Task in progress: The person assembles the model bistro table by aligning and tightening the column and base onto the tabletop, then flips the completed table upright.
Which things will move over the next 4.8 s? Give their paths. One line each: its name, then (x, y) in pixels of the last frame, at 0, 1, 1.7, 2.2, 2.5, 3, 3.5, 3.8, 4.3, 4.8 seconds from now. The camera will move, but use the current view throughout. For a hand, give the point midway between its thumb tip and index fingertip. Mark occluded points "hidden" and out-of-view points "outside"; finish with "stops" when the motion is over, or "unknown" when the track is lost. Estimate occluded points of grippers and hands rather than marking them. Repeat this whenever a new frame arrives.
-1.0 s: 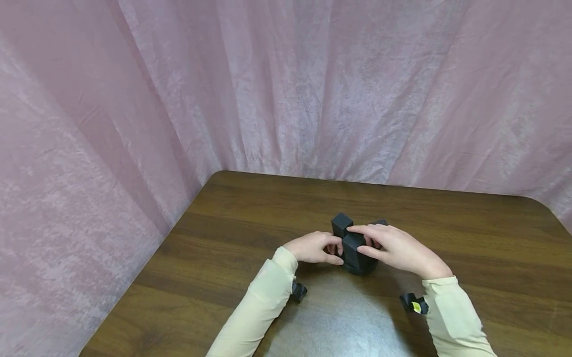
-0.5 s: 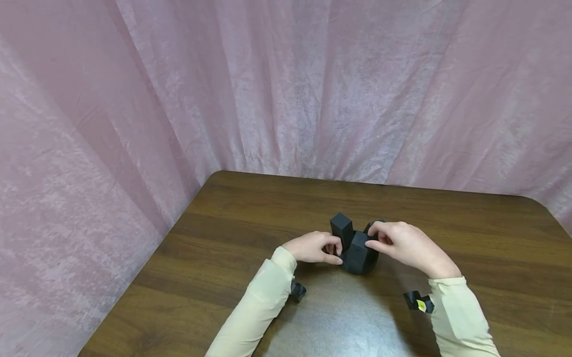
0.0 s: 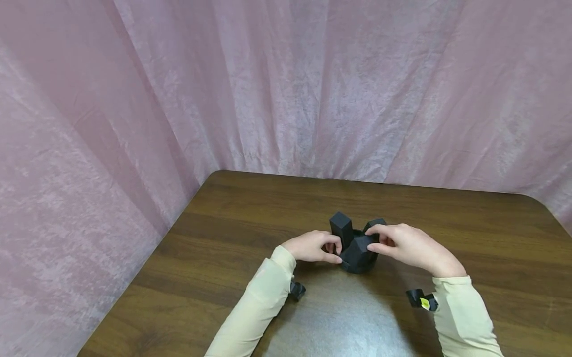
black round model table: (358, 252) (358, 252) (358, 252) (358, 252) (358, 252) (358, 252) (358, 252) (358, 250) (358, 243) (355, 229)
black rectangular table leg: (357, 253) (358, 257) (357, 256) (356, 258) (355, 258) (355, 258) (355, 258) (356, 259) (358, 231) (357, 203)
left hand: (336, 258) (336, 258) (335, 258) (336, 258) (335, 258) (336, 258) (336, 260) (336, 260) (338, 246) (338, 228)
right hand: (363, 242) (370, 259) (359, 254) (352, 257) (351, 257) (372, 258) (371, 270) (373, 269) (372, 253) (368, 237)

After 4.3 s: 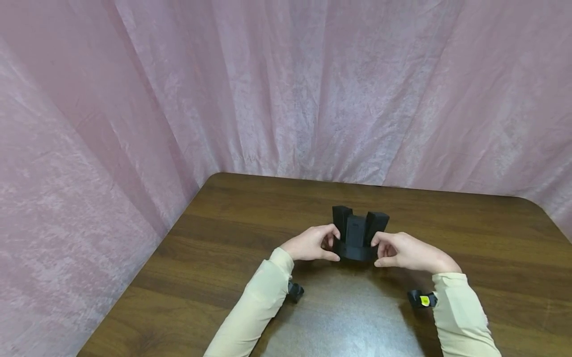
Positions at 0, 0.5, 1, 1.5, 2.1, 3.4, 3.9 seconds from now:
black round model table: (356, 245) (353, 231) (352, 226) (352, 230) (352, 238) stops
black rectangular table leg: (356, 233) (355, 205) (355, 197) (352, 199) hidden hidden hidden
left hand: (336, 248) (336, 230) (338, 222) (336, 218) (338, 221) (343, 236) (342, 237)
right hand: (370, 255) (366, 239) (366, 231) (366, 219) (362, 222) (360, 234) (360, 236)

